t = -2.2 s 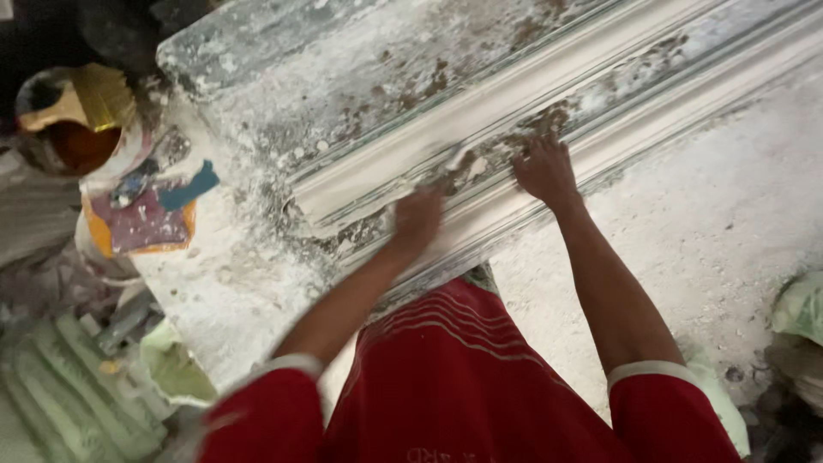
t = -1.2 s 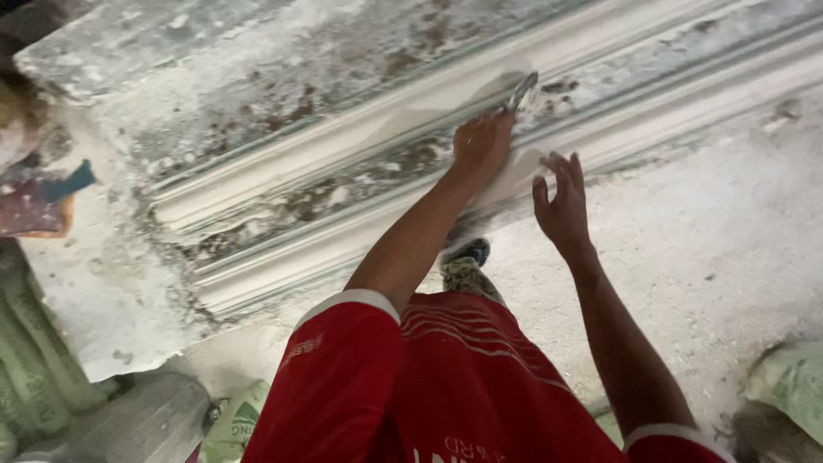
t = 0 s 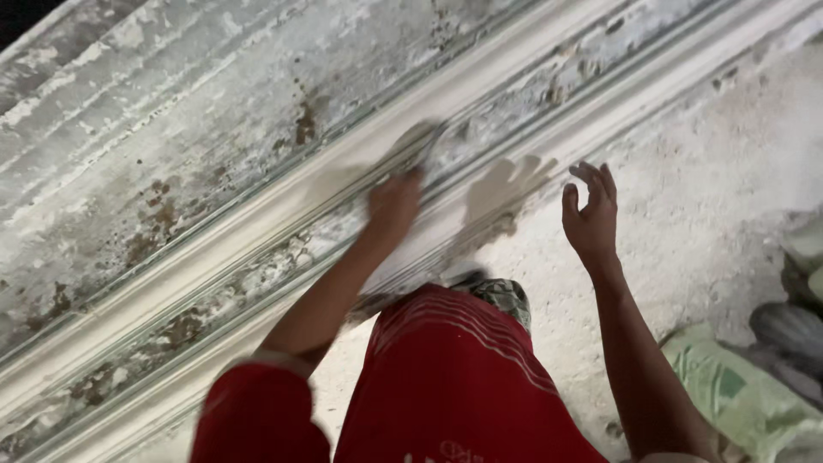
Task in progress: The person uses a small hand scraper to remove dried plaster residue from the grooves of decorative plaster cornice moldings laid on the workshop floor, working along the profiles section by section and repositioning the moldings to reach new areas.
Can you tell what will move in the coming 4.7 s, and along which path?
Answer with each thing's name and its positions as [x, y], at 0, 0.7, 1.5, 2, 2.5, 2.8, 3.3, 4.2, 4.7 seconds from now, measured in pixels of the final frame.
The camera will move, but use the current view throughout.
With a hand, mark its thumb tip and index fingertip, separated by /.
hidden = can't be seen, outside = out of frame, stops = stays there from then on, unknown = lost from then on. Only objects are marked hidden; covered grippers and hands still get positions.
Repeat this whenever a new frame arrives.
small metal hand scraper: [428, 148] [581, 40] [629, 6] [627, 14] [618, 17] outside outside outside hidden
left hand: [418, 182]/[421, 170] [575, 71]/[580, 60] [619, 39]/[620, 31] [623, 37]/[617, 36] [623, 32]/[619, 25] outside outside outside unknown
right hand: [571, 187]/[574, 171] [667, 87]/[669, 70] [731, 47]/[737, 29] [762, 35]/[761, 21] outside outside outside outside outside

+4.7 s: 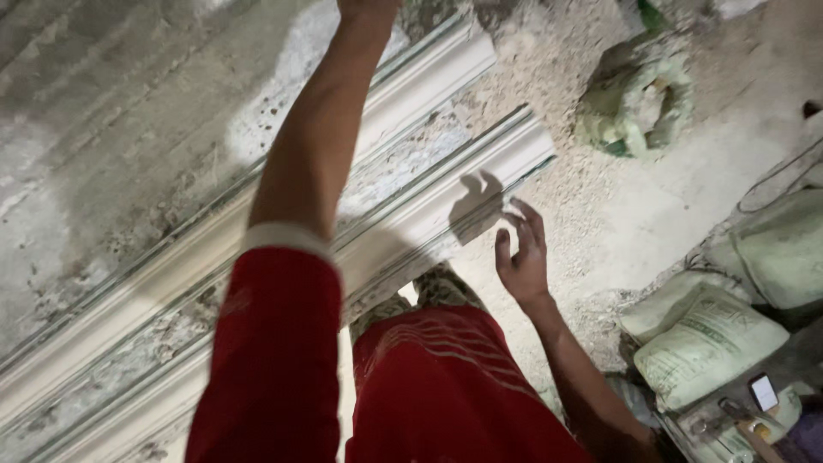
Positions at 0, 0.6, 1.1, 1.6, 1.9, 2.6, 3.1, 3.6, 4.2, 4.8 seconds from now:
small metal hand scraper: hidden hidden [334, 210] outside outside outside outside outside outside outside
right hand: [505, 232]/[506, 214] [516, 241]/[518, 227] [437, 232]/[438, 223] [221, 393]/[236, 370] outside outside outside outside outside outside

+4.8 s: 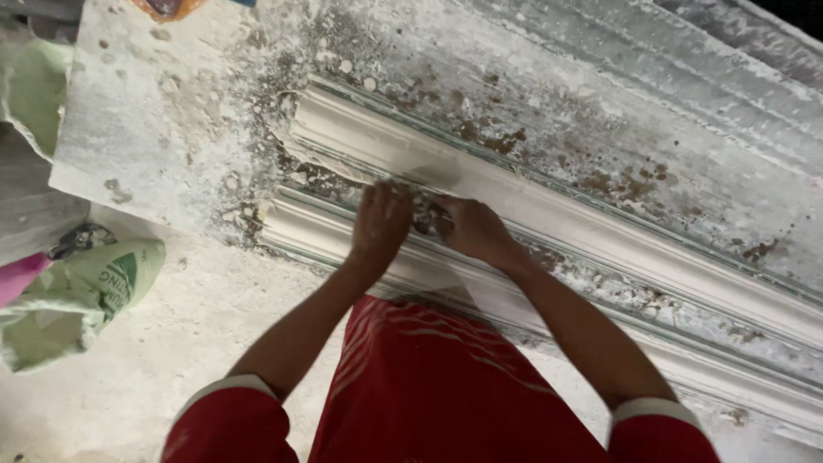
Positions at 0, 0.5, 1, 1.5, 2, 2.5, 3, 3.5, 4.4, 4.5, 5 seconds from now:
small metal hand scraper: [424, 206] [437, 211] [457, 200] [443, 187] [380, 188] [423, 198] [423, 183] [471, 199] [472, 203] [426, 192] [465, 212]
left hand: [405, 207]/[409, 194] [419, 217]/[424, 198] [378, 224]/[375, 200] [381, 223]/[379, 200] [387, 224]/[395, 210] [399, 213]/[396, 194] [399, 178]/[416, 177] [445, 201]/[462, 194] [445, 202]/[458, 197] [394, 186]/[417, 181] [432, 211]/[461, 203]
right hand: [449, 232]/[440, 209] [459, 237]/[453, 220] [473, 217]/[474, 199] [466, 208]/[466, 191] [404, 222]/[404, 187] [558, 276]/[567, 275] [572, 287]/[600, 284] [570, 274]/[609, 278] [590, 287]/[601, 277] [590, 289]/[603, 277] [602, 291]/[609, 278]

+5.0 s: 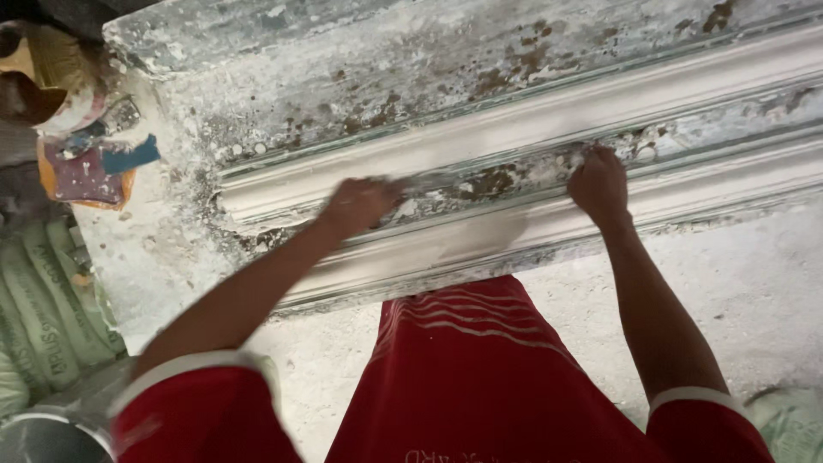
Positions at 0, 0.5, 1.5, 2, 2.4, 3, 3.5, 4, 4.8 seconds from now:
small metal hand scraper: [409, 186] [419, 185] [466, 153] [542, 134] [571, 127] [680, 99] [590, 120] [798, 68] [551, 151]
left hand: [381, 205]/[400, 181] [389, 198]/[406, 177] [444, 165]/[460, 151] [510, 148]/[531, 131] [551, 137]/[549, 135] [635, 120]/[656, 102] [562, 130]/[570, 119] [753, 86]/[768, 76] [528, 160]/[561, 139]
right hand: [584, 165]/[584, 149] [584, 161]/[583, 145] [567, 171]/[572, 156] [637, 161]/[640, 147] [696, 135]/[723, 114] [705, 127]/[743, 103] [770, 148]/[791, 129] [816, 121]/outside outside

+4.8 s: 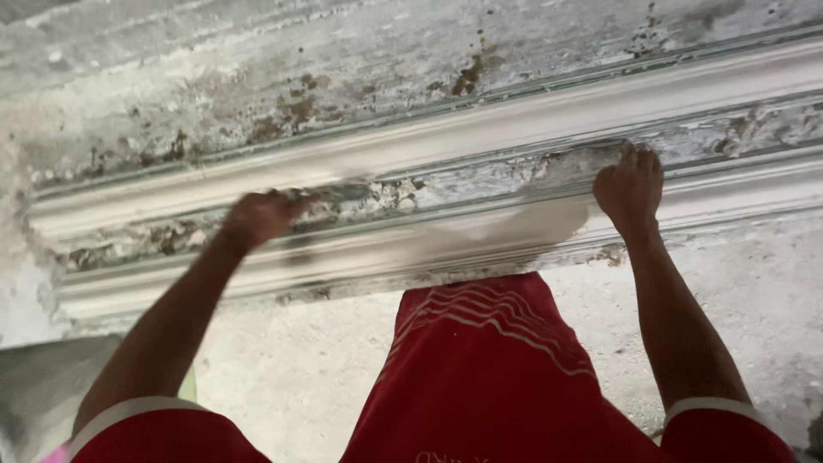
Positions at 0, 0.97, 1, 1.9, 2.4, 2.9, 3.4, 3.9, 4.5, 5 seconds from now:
small metal hand scraper: [329, 194] [371, 184] [372, 184] [498, 161] [565, 142] [524, 140] [590, 123] [671, 113] [615, 123] [617, 136]
left hand: [307, 202]/[337, 184] [336, 196]/[360, 177] [335, 196]/[358, 178] [470, 175]/[491, 157] [545, 157]/[538, 152] [499, 146]/[494, 141] [558, 133]/[571, 122] [635, 123]/[655, 113] [591, 135]/[610, 116] [592, 147]/[597, 137]
right hand: [611, 162]/[630, 138] [628, 157]/[641, 138] [628, 157]/[640, 139] [615, 167]/[632, 137] [684, 175]/[686, 152] [703, 165]/[711, 141] [659, 162]/[673, 138] [664, 161]/[680, 137] [786, 197]/[802, 178] [795, 156]/[817, 123]

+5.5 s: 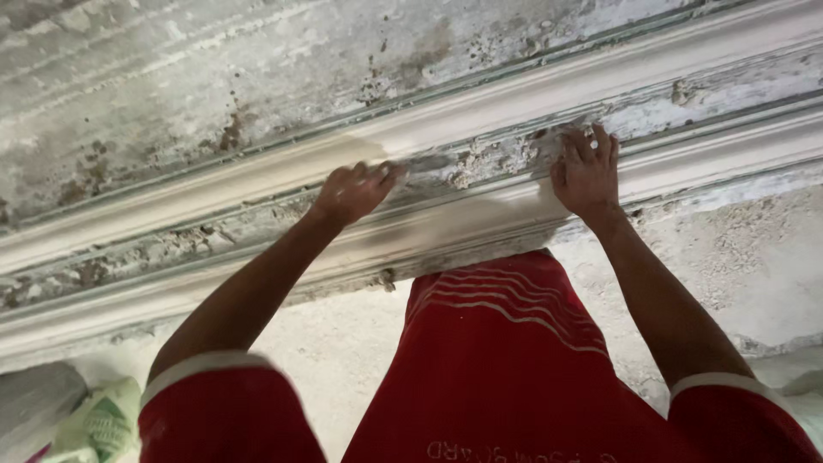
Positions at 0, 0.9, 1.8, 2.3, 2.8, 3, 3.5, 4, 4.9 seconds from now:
small metal hand scraper: [418, 166] [546, 131] [549, 125] [495, 139] [493, 133] [532, 120] [589, 105] [706, 80] outside
left hand: [385, 179]/[400, 158] [519, 148]/[535, 130] [534, 142]/[542, 124] [472, 160]/[482, 136] [477, 149]/[484, 129] [508, 135]/[517, 120] [579, 114]/[556, 123] [675, 108]/[703, 79] outside
right hand: [557, 160]/[564, 136] [614, 150]/[625, 132] [710, 123]/[727, 101] [703, 116]/[733, 85] [718, 111]/[738, 84] [721, 104]/[738, 81] [729, 96]/[745, 71] [748, 118]/[757, 93] [817, 151]/outside

